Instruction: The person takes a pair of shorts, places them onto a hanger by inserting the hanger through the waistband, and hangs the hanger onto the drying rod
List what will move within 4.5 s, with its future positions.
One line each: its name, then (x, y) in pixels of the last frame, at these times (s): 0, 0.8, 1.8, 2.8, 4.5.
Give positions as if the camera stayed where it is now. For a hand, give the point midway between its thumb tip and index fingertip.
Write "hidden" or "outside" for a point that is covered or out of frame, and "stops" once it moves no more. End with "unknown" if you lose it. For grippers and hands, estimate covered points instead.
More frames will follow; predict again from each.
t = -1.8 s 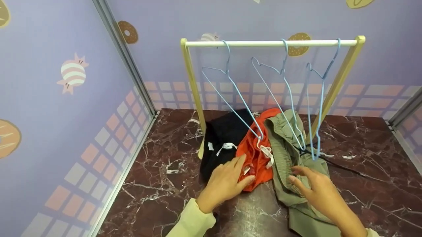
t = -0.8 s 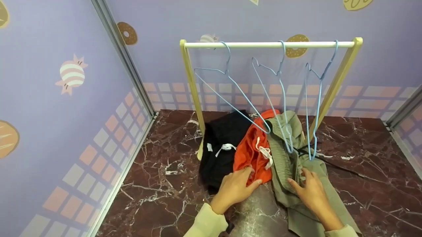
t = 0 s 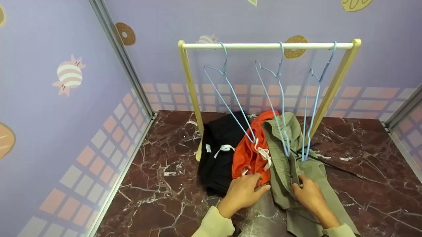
olive green shorts: (297, 169) (299, 169) (302, 173) (304, 178) (299, 185)
left hand: (264, 181) (277, 183) (282, 174) (276, 171) (269, 171)
right hand: (291, 178) (292, 177) (284, 186) (286, 198) (323, 219)

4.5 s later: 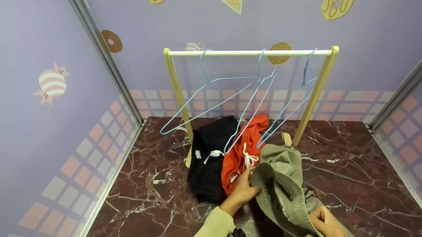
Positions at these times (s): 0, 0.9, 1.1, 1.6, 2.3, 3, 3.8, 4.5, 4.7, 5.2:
olive green shorts: (285, 190) (285, 192) (284, 193) (281, 196) (278, 198) (273, 199) (270, 200) (271, 199) stops
left hand: (257, 175) (259, 178) (251, 175) (249, 171) (245, 184) (235, 186) (237, 181) (232, 162) stops
right hand: (309, 223) (311, 223) (320, 214) (325, 197) (323, 192) (312, 188) (295, 191) (295, 179) (300, 169) (305, 151)

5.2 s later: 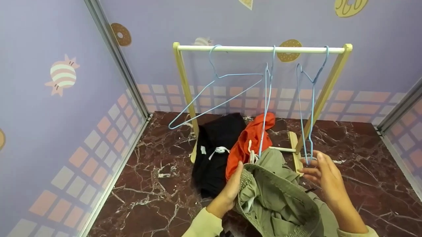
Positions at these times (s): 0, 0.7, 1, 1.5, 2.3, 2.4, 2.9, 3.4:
blue wire hanger: (307, 106) (309, 107) (305, 106) (302, 107) (314, 114) (315, 116) (314, 130) (312, 143)
right hand: (312, 151) (300, 140) (307, 135) (310, 136) (321, 149) (323, 154) (326, 170) (327, 182)

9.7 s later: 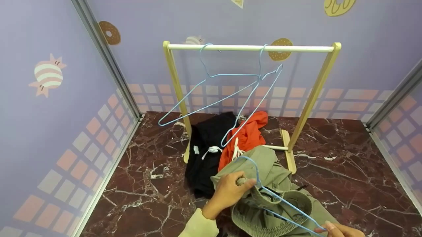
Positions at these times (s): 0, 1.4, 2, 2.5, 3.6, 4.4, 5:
olive green shorts: (270, 196) (273, 197) (272, 196) (273, 196) (281, 197) (287, 196) (286, 196)
blue wire hanger: (272, 201) (274, 205) (273, 204) (270, 202) (279, 196) (278, 194) (267, 192)
left hand: (245, 180) (253, 185) (249, 183) (245, 180) (237, 171) (241, 174) (248, 178)
right hand: (318, 221) (316, 213) (307, 211) unknown

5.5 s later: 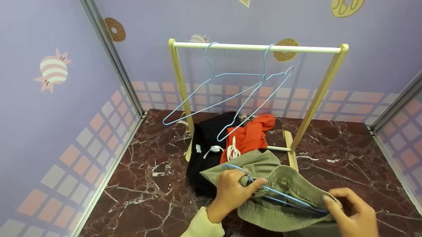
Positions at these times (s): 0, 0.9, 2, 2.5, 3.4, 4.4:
olive green shorts: (278, 197) (271, 196) (268, 198) (272, 198) (285, 200) (299, 199)
blue wire hanger: (267, 192) (261, 188) (261, 190) (267, 189) (281, 188) (304, 185)
left hand: (251, 182) (246, 179) (250, 180) (252, 179) (242, 177) (238, 162)
right hand: (323, 192) (314, 201) (307, 206) (318, 203) (343, 204) (374, 206)

